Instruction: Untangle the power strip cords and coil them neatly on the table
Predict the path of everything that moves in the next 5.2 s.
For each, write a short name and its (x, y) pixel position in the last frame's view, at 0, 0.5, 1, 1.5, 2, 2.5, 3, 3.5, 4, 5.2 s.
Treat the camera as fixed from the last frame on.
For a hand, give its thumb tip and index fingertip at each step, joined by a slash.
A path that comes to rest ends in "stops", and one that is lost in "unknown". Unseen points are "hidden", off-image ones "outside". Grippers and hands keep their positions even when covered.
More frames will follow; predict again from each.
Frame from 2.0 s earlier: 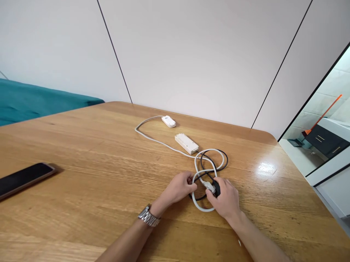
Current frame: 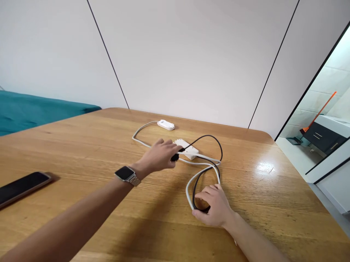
long cream power strip with black cord: (187, 149) (186, 149) (182, 146) (174, 145) (155, 144) (136, 151) (147, 146) stops
left hand: (174, 161)/(183, 151) (230, 172)/(229, 171) (222, 150)/(227, 136) (184, 154)/(187, 146) (171, 150)/(172, 144) (164, 140)/(153, 142) (196, 150)/(201, 148) (248, 206)/(249, 195) (243, 205)/(236, 199) (209, 135)/(207, 139)
right hand: (192, 214)/(194, 202) outside/(184, 259) (251, 171)/(247, 177) (287, 168)/(279, 173) (278, 169)/(272, 174) (275, 171)/(272, 176) (277, 173)/(269, 172) (275, 172)/(269, 171) (277, 173)/(274, 180) (298, 179)/(300, 188)

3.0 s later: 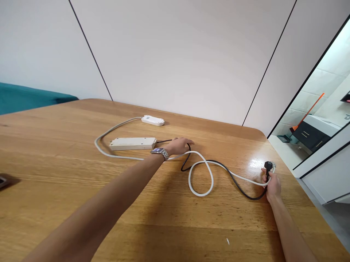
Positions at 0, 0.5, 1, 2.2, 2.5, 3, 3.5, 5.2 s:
small white power strip with grey-white cord: (153, 121) (153, 121) (153, 120) (154, 119) (153, 119) (153, 119) (155, 119) (131, 117)
long cream power strip with black cord: (133, 143) (134, 143) (134, 144) (135, 143) (135, 142) (123, 141) (173, 136) (199, 135)
left hand: (188, 147)/(194, 145) (241, 204)/(242, 193) (236, 203)/(229, 197) (203, 132)/(200, 136) (191, 139)/(187, 142) (167, 140)/(162, 140) (199, 140)/(198, 138) (101, 113)/(87, 130)
right hand: (269, 170)/(262, 169) (268, 169)/(261, 168) (269, 170)/(266, 177) (288, 176)/(290, 184) (285, 175)/(285, 181) (274, 171)/(273, 179) (268, 167)/(264, 178) (247, 143)/(241, 145)

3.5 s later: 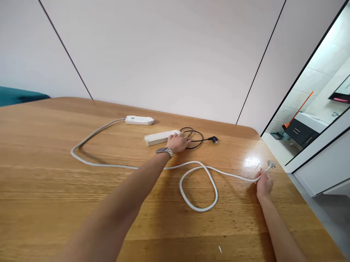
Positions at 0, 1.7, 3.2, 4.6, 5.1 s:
small white power strip with grey-white cord: (139, 120) (94, 119) (133, 124) (116, 139) (168, 177)
long cream power strip with black cord: (163, 137) (190, 137) stops
left hand: (191, 141)/(190, 139) (45, 116)/(25, 138) unknown
right hand: (261, 167)/(258, 178) (239, 144)/(233, 147) (238, 155)/(243, 163) unknown

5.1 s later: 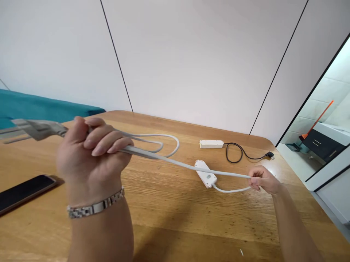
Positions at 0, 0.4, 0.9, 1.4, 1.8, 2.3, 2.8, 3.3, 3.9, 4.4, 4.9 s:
small white power strip with grey-white cord: (206, 174) (223, 184) (220, 168) (219, 183) (222, 177) (222, 174) (220, 174) (220, 178) (221, 175) (220, 177) (248, 183)
left hand: (86, 113)/(93, 124) (187, 134)/(170, 157) (246, 167)/(235, 172) (224, 150)/(218, 158) (210, 149)/(205, 163) (215, 159)/(212, 165) (207, 161)/(193, 152) (221, 173)/(220, 164) (233, 197)/(232, 176) (224, 193)/(218, 169) (256, 201)/(250, 179)
right hand: (248, 181)/(250, 187) (247, 157)/(250, 165) (252, 166)/(229, 160) (235, 160)/(235, 168) (229, 163)/(224, 172) (229, 165)/(227, 170) (228, 168)/(226, 162) (228, 169)/(223, 167) (245, 165)/(235, 166) (246, 165)/(240, 166) (228, 167)/(227, 161)

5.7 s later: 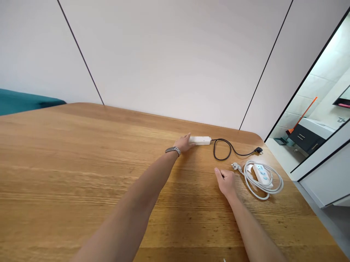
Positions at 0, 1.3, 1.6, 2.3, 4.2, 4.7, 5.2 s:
long cream power strip with black cord: (199, 140) (128, 176) (129, 179) (106, 201) (138, 216) (149, 200) (157, 200)
left hand: (195, 143)/(191, 133) (209, 151)/(209, 152) (212, 154)/(210, 159) (175, 134)/(174, 137) (130, 117)/(145, 135) (215, 145)/(217, 162) (138, 123)/(131, 137)
right hand: (217, 168)/(223, 181) (218, 165)/(218, 175) (229, 155)/(220, 162) (200, 185)/(200, 185) (253, 146)/(243, 152) (216, 211)/(199, 207) (206, 212)/(205, 212)

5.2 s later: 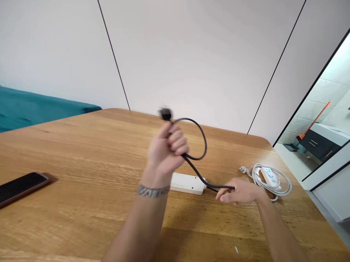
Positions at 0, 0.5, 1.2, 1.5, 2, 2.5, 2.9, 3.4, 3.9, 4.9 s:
long cream power strip with black cord: (186, 183) (204, 192) (234, 210) (232, 206) (201, 215) (198, 204) (235, 180) (224, 176) (226, 176) (238, 152)
right hand: (220, 202)/(218, 204) (232, 159)/(233, 166) (257, 152)/(260, 158) (261, 153)/(255, 157) (215, 183)/(226, 188) (200, 211)/(197, 192) (236, 192)/(229, 175) (226, 185)/(213, 172) (206, 201)/(209, 172) (221, 164)/(221, 153)

